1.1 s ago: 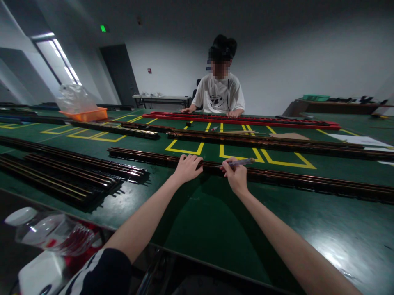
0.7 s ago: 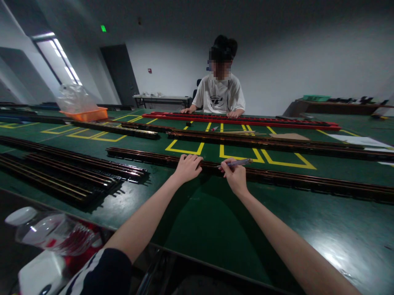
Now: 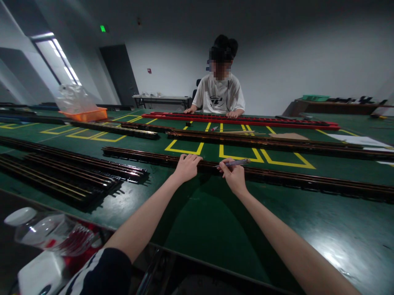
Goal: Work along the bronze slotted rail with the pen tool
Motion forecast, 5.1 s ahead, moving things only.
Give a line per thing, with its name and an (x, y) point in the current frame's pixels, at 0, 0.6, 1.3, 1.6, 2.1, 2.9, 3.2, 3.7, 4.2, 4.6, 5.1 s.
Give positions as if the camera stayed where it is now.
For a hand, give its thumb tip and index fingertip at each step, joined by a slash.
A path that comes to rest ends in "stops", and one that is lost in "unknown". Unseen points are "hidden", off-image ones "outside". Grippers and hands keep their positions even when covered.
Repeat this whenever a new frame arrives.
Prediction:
bronze slotted rail: (233, 171) (231, 170) (231, 171) (231, 170) (231, 171) (227, 170) (225, 169) (221, 169) stops
left hand: (196, 164)/(203, 160) (193, 164)/(202, 160) (195, 165)/(202, 160) (202, 167)/(202, 161) (204, 166)/(201, 161) (201, 165)/(202, 161) (199, 164)/(202, 161) (195, 164)/(202, 160) stops

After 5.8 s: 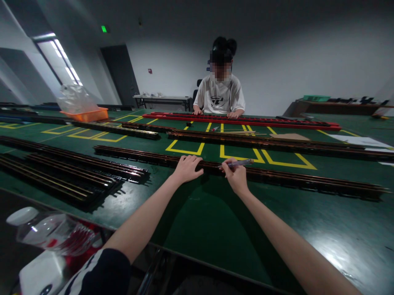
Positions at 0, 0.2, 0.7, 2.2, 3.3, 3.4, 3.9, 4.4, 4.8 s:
bronze slotted rail: (219, 170) (219, 170) (219, 169) (218, 169) (216, 169) (215, 168) (213, 168) (209, 167) (206, 167)
left hand: (203, 169)/(202, 161) (203, 168)/(202, 161) (206, 168)/(201, 161) (205, 166)/(203, 162) (202, 165)/(203, 161) (202, 165)/(203, 161) (199, 164)/(202, 161) (198, 164)/(202, 160) (194, 164)/(202, 161)

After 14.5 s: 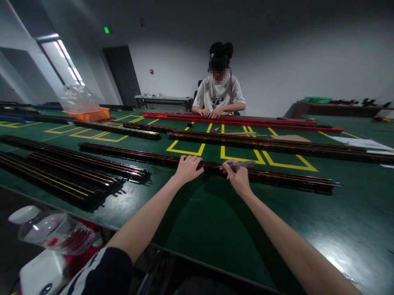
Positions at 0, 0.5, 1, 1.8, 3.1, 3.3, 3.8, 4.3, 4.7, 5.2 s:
bronze slotted rail: (193, 165) (193, 165) (193, 165) (193, 165) (193, 164) (192, 164) (188, 164) (184, 163) stops

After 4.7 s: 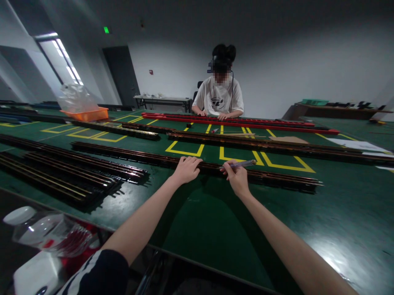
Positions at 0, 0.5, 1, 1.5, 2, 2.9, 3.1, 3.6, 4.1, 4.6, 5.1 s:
bronze slotted rail: (182, 164) (181, 163) (182, 164) (182, 164) (181, 164) (176, 163) (174, 162) (172, 162) stops
left hand: (198, 167)/(203, 162) (205, 169)/(202, 163) (205, 169)/(202, 163) (205, 169)/(201, 163) (205, 169)/(204, 162) (201, 166)/(204, 162) (200, 166)/(204, 161) (198, 166)/(205, 161) (196, 166)/(204, 161) (198, 167)/(204, 162) (201, 167)/(204, 162)

